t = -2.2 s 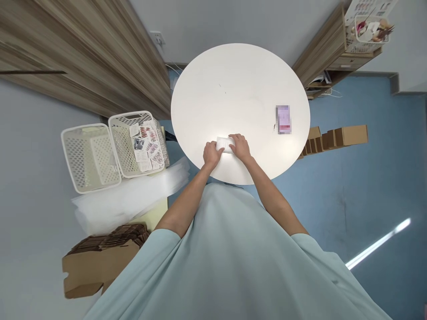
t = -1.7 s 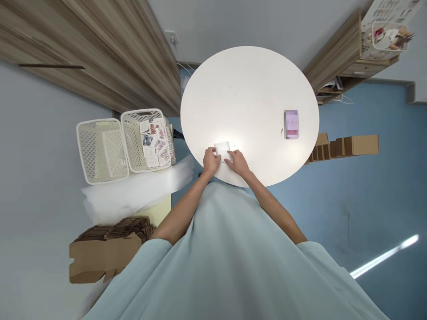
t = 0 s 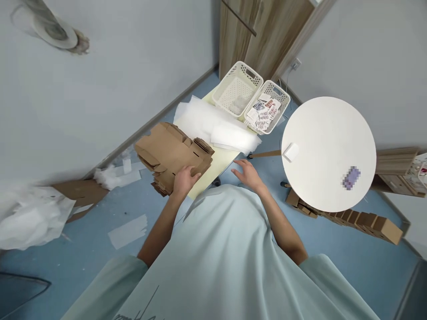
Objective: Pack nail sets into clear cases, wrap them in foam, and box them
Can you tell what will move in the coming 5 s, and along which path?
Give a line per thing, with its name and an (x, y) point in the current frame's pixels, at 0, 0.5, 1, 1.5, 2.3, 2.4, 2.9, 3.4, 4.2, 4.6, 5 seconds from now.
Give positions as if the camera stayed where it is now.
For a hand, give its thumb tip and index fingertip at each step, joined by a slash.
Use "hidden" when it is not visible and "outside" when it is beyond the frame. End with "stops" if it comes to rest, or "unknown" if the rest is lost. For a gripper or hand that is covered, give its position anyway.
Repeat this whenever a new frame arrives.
brown cardboard mailer box: (171, 154) (169, 152) (172, 154) (182, 146) (326, 159) (323, 160) (315, 163) (312, 165) (312, 166) (310, 165) (314, 166)
left hand: (199, 172)/(197, 166) (192, 168)/(195, 168) (194, 171)/(197, 170) (179, 162)/(189, 149) (319, 172)/(329, 175) (315, 174)/(322, 177) (300, 177)/(306, 174) (298, 171)/(300, 172) (303, 165)/(304, 162) (302, 163)/(302, 158) (309, 169)/(305, 165)
right hand: (233, 169)/(232, 161) (208, 177)/(204, 171) (211, 180)/(206, 178) (215, 158)/(212, 160) (351, 176)/(338, 177) (343, 180)/(331, 181) (335, 181)/(333, 178) (319, 167)/(326, 161) (310, 182)/(321, 168) unknown

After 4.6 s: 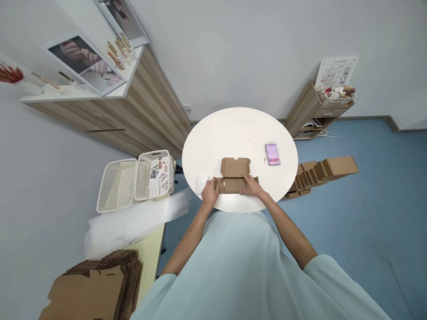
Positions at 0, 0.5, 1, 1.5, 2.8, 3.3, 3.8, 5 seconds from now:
white foam-wrapped packet: (202, 185) (202, 185) (202, 185) (202, 185) (202, 185) (203, 185) (210, 183) (236, 183)
left hand: (218, 187)/(217, 182) (226, 188)/(222, 188) (225, 185)/(223, 187) (223, 188)/(224, 188) (224, 187)/(224, 188) (206, 188)/(196, 188) (207, 186)/(203, 182) (232, 184)/(231, 182)

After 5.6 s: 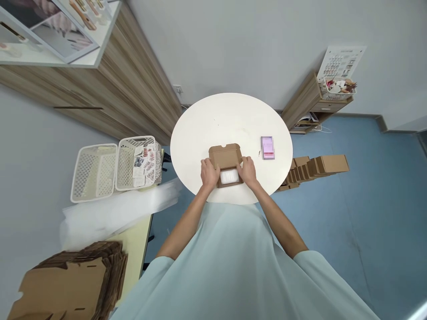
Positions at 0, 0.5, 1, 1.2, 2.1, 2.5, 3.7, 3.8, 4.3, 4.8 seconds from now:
brown cardboard mailer box: (227, 164) (227, 163) (228, 172) (229, 174) (229, 179) (229, 181) (229, 186) stops
left hand: (217, 166)/(213, 159) (217, 159)/(208, 151) (217, 176)/(214, 162) (219, 181)/(218, 167) (216, 193)/(219, 186) (216, 194)/(215, 183) (214, 186)/(216, 188) (215, 186)/(216, 187) (219, 188)/(218, 183) (219, 187)/(218, 183)
right hand: (238, 163)/(239, 158) (238, 156)/(243, 148) (241, 174)/(241, 161) (241, 180)/(239, 167) (243, 192)/(240, 190) (243, 192)/(239, 190) (243, 185)/(242, 187) (244, 184)/(243, 187) (244, 185)/(242, 180) (244, 185)/(243, 180)

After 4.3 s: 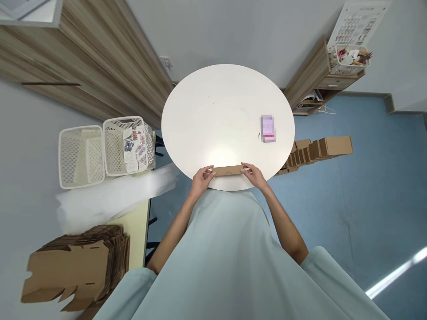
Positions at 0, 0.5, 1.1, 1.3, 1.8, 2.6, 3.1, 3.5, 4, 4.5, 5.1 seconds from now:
brown cardboard mailer box: (228, 171) (228, 171) (228, 177) (229, 180) (234, 180) (339, 151) (344, 142) (342, 143) (349, 146) stops
left hand: (215, 172)/(214, 167) (215, 172)/(214, 167) (215, 176)/(215, 171) (215, 186)/(216, 180) (222, 186)/(221, 184) (330, 162)/(322, 156) (333, 152)/(332, 148) (330, 154)/(329, 149) (316, 156)/(315, 153) (281, 157)/(278, 159) (244, 168)/(240, 173)
right hand: (242, 169)/(240, 164) (242, 169)/(240, 164) (240, 176)/(243, 171) (242, 185)/(243, 179) (246, 188)/(246, 187) (364, 162)/(355, 159) (366, 148)/(356, 149) (365, 150)/(359, 150) (367, 141)/(362, 140) (317, 144)/(313, 143) (265, 161)/(263, 159)

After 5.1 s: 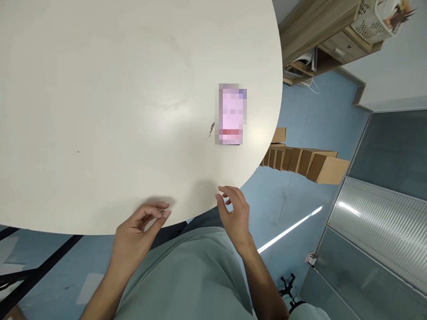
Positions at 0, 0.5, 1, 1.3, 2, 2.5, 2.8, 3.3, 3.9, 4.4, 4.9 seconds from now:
left hand: (169, 211)/(159, 221) (30, 264)/outside unknown
right hand: (216, 197)/(214, 189) (129, 251)/(130, 235) outside unknown

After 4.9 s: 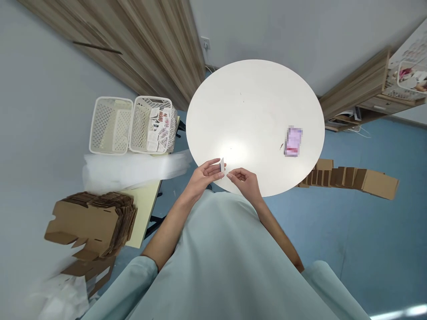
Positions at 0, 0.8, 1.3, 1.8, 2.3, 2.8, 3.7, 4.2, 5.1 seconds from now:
card of dark blue press-on nails: (222, 166) (203, 162) (183, 164) (178, 154) (170, 154) (155, 151) (189, 153) (202, 154) (187, 152)
left hand: (225, 173)/(222, 159) (190, 162)/(195, 158) (168, 169)/(192, 160) (180, 165)/(183, 148) (153, 154)/(164, 146) (145, 154)/(164, 151) (146, 147)/(161, 145) (114, 141)/(118, 137) (123, 134)/(127, 126)
right hand: (228, 174)/(229, 175) (209, 168)/(211, 174) (186, 168)/(192, 177) (170, 158)/(175, 162) (172, 149)/(180, 156) (127, 169)/(146, 126) (190, 159)/(189, 147) (202, 160)/(203, 149) (188, 158)/(190, 144)

